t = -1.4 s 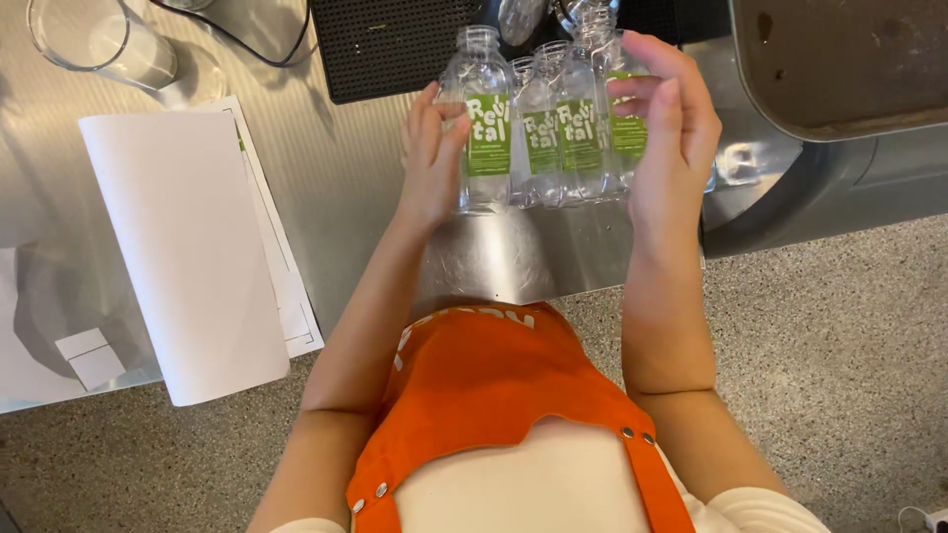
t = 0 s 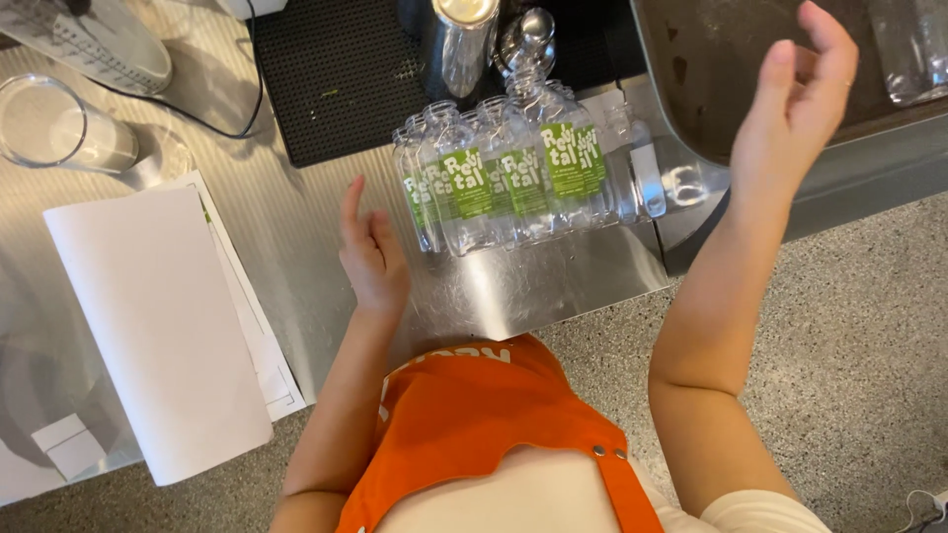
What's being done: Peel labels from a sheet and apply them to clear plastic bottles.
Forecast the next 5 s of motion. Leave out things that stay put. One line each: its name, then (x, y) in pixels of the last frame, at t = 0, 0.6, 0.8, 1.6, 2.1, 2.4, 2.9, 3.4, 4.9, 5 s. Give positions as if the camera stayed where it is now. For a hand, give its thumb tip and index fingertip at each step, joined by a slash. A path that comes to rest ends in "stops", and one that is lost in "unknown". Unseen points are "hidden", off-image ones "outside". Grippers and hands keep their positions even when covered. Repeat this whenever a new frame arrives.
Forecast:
clear plastic bottle without label: hidden outside outside (354, 251) (354, 243) (315, 261) stops
clear plastic bottle with green label: (464, 181) (464, 181) (464, 181) (464, 181) (464, 181) (464, 181) (405, 234) (425, 298) (458, 293) (459, 286)
left hand: (377, 214)/(368, 185) (475, 142)/(448, 101) (468, 174)/(454, 145) (417, 440)/(439, 399) (409, 183)/(399, 155) (464, 114)/(442, 96) (341, 172)/(328, 150) (256, 354)/(210, 319) (382, 345)/(361, 353) (379, 340)/(358, 348)
right hand: (783, 50)/(807, 21) outside outside (391, 318)/(405, 258) (387, 304)/(409, 253) (436, 328)/(437, 306) (495, 326)/(497, 288) (430, 435)/(422, 280) (444, 411)/(465, 287) (447, 407)/(471, 286)

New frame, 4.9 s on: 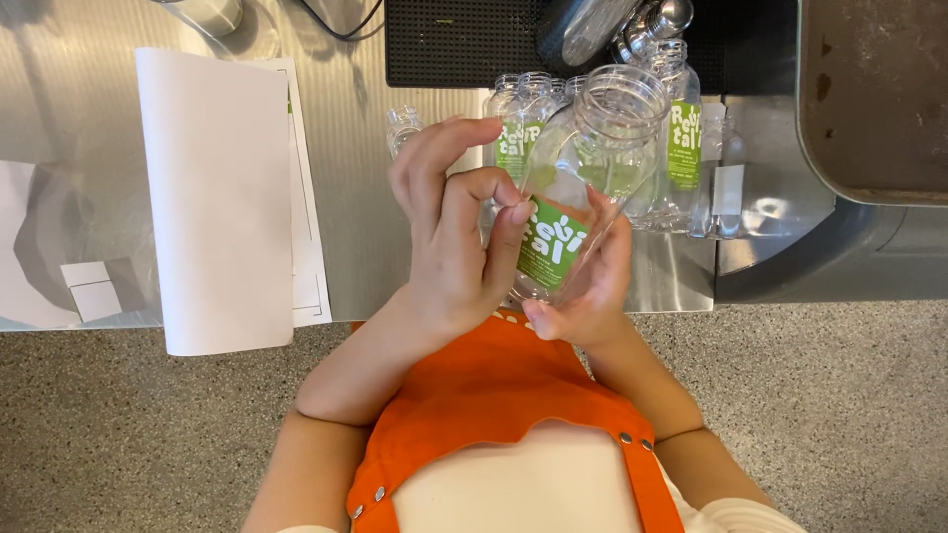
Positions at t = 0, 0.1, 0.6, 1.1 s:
right hand: (528, 302)/(592, 187) (530, 302)/(591, 193) (533, 296)/(604, 191) (564, 301)/(596, 194)

